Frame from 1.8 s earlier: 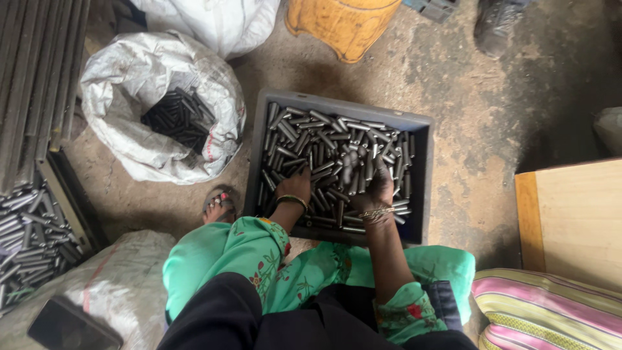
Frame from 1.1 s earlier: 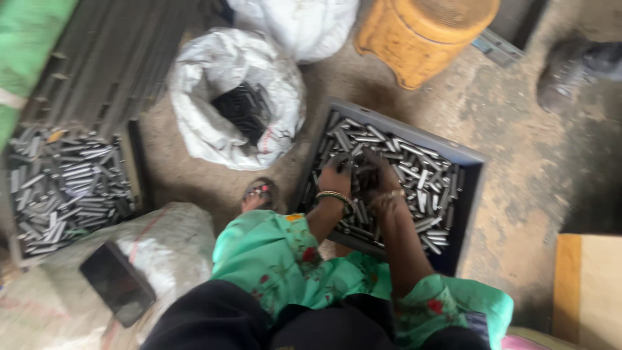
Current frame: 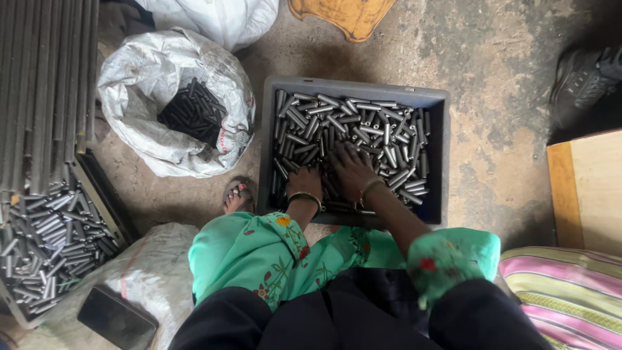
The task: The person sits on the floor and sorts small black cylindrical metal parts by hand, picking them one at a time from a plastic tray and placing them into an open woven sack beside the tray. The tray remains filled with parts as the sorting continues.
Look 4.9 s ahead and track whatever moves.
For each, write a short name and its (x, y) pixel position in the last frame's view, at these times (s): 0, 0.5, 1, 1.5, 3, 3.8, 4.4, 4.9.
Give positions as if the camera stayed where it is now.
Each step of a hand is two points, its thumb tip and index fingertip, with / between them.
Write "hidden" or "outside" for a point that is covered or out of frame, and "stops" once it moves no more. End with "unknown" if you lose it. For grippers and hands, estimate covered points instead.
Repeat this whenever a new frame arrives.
handful of short metal tubes: hidden hidden (355, 155) (368, 151) hidden hidden hidden hidden
few short metal tubes: hidden hidden (319, 132) (358, 136) hidden hidden hidden hidden
handful of short metal tubes: hidden hidden hidden hidden hidden (375, 161) (350, 160) (253, 117)
left hand: (315, 185)/(311, 173) (314, 159)/(303, 164) (314, 137)/(308, 132) (360, 139)/(351, 137) (316, 192)/(315, 179) (324, 179)/(313, 178) (346, 146)/(339, 135) (284, 101)/(283, 88)
right hand: (338, 183)/(330, 149) (330, 182)/(330, 162) (350, 145)/(352, 137) (391, 130)/(359, 125) (345, 177)/(392, 155) (394, 149)/(378, 140) (372, 137)/(346, 138) (288, 104)/(276, 104)

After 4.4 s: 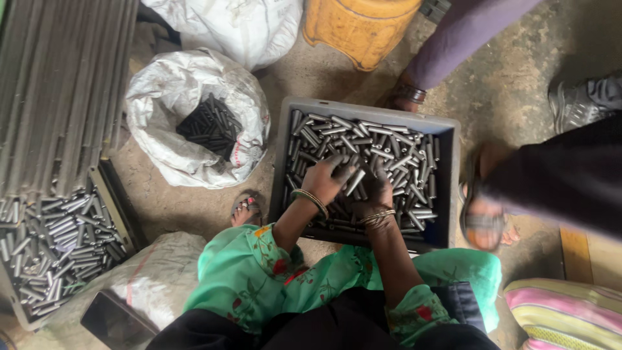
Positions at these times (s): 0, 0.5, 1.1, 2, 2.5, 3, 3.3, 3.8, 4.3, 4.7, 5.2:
handful of short metal tubes: (360, 180) (269, 134) hidden hidden hidden hidden hidden hidden hidden hidden hidden
handful of short metal tubes: hidden hidden hidden (369, 181) (378, 180) (339, 130) (302, 112) hidden hidden hidden hidden
few short metal tubes: hidden hidden hidden (329, 179) (328, 149) hidden hidden hidden hidden hidden hidden
handful of short metal tubes: hidden hidden hidden hidden hidden hidden hidden hidden hidden (357, 187) (390, 169)
left hand: (356, 166)/(349, 155) (302, 121)/(302, 109) (351, 184)/(343, 173) (334, 185)/(326, 186) (335, 157)/(328, 155) (336, 118)/(334, 110) (309, 109)/(309, 95) (358, 176)/(353, 161) (329, 203)/(326, 190) (325, 205)/(325, 199) (330, 179)/(324, 177)
right hand: (382, 159)/(356, 158) (302, 123)/(290, 123) (350, 176)/(401, 161) (376, 168)/(379, 161) (401, 159)/(377, 156) (337, 134)/(326, 132) (313, 119)/(303, 115) (383, 211)/(403, 178) (337, 210)/(363, 180) (352, 194)/(370, 175) (412, 163)/(399, 154)

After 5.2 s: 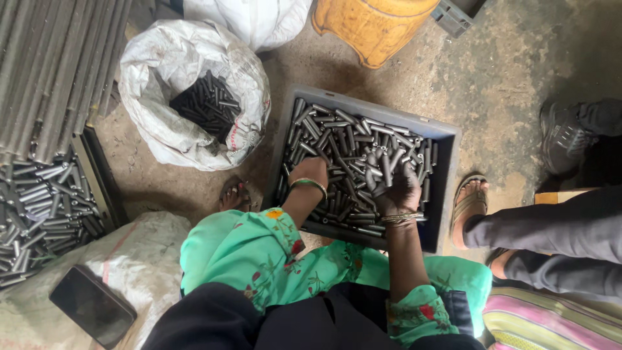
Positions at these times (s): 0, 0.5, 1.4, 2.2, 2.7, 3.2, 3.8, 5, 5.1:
handful of short metal tubes: (386, 169) (367, 176) (314, 89) hidden hidden hidden hidden hidden hidden
handful of short metal tubes: hidden hidden hidden hidden hidden (379, 189) (375, 172) hidden hidden
left hand: (324, 173)/(318, 170) (362, 132)/(369, 152) (331, 84)/(314, 64) (336, 204)/(333, 170) (328, 212)/(322, 184) (329, 190)/(328, 183) (329, 132)/(319, 125) (333, 209)/(334, 191) (322, 214)/(324, 202)
right hand: (408, 165)/(397, 155) (393, 155)/(366, 149) (297, 74)/(280, 73) (340, 180)/(365, 150) (341, 186)/(349, 175) (380, 180)/(377, 175) (364, 175)/(362, 157) (348, 218)/(363, 180) (345, 214)/(361, 178)

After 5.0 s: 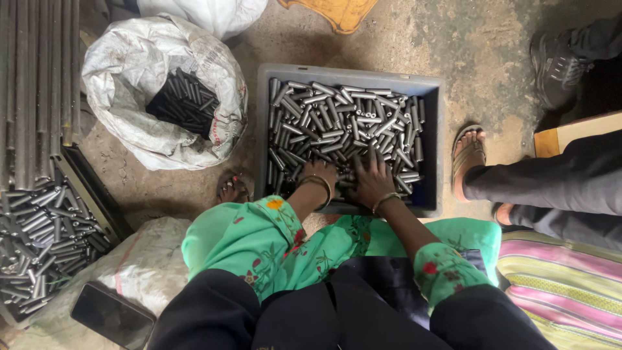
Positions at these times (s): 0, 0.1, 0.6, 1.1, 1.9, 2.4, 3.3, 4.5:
few short metal tubes: hidden hidden hidden (313, 118) (165, 42) (196, 49) (225, 60) (365, 115)
left hand: (331, 186)/(329, 168) (321, 192)/(322, 181) (320, 198)/(318, 189) (330, 127)/(303, 126) (180, 45)/(192, 48) (213, 53)/(213, 38) (252, 68)/(250, 62) (369, 127)/(363, 127)
right hand: (347, 192)/(355, 152) (343, 188)/(353, 150) (352, 154)/(361, 149) (403, 124)/(361, 120) (268, 37)/(239, 50) (352, 180)/(362, 145) (326, 180)/(330, 151) (398, 122)/(374, 124)

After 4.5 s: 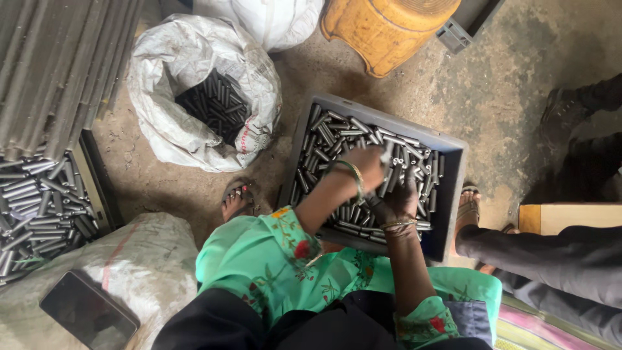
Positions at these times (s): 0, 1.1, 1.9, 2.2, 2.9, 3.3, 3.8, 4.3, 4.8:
few short metal tubes: (385, 156) (336, 98) hidden hidden hidden hidden hidden hidden hidden
left hand: (388, 168)/(379, 166) (351, 90)/(343, 88) (323, 161)/(322, 151) (316, 173)/(313, 167) (367, 183)/(351, 176) (376, 137)/(371, 116) (362, 128)/(342, 95) (372, 169)/(360, 132) (346, 177)/(338, 146)
right hand: (412, 169)/(388, 165) (384, 160)/(403, 145) (329, 163)/(336, 147) (328, 187)/(331, 178) (383, 176)/(360, 166) (346, 142)/(331, 132) (348, 171)/(350, 165) (361, 152)/(394, 139) (338, 190)/(352, 178)

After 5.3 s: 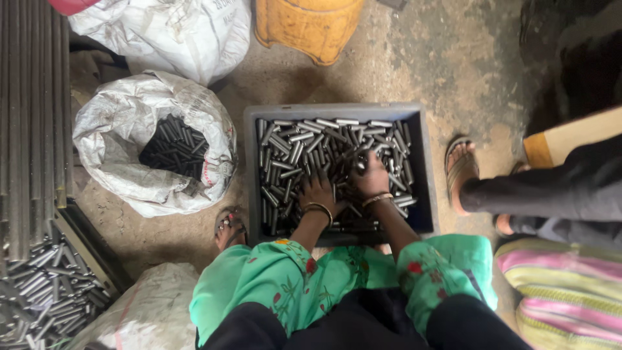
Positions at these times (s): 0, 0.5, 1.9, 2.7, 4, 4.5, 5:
handful of short metal tubes: hidden hidden hidden hidden hidden (353, 162) (365, 170)
left hand: (348, 204)/(319, 167) (329, 181)/(325, 177) (354, 167)/(350, 157) (327, 132)/(304, 104) (321, 192)/(317, 178) (312, 188)/(308, 183) (310, 143)/(298, 143)
right hand: (350, 166)/(363, 150) (378, 162)/(377, 141) (379, 152)/(361, 154) (347, 163)/(370, 126) (341, 193)/(340, 151) (348, 161)/(360, 148) (394, 145)/(361, 140)

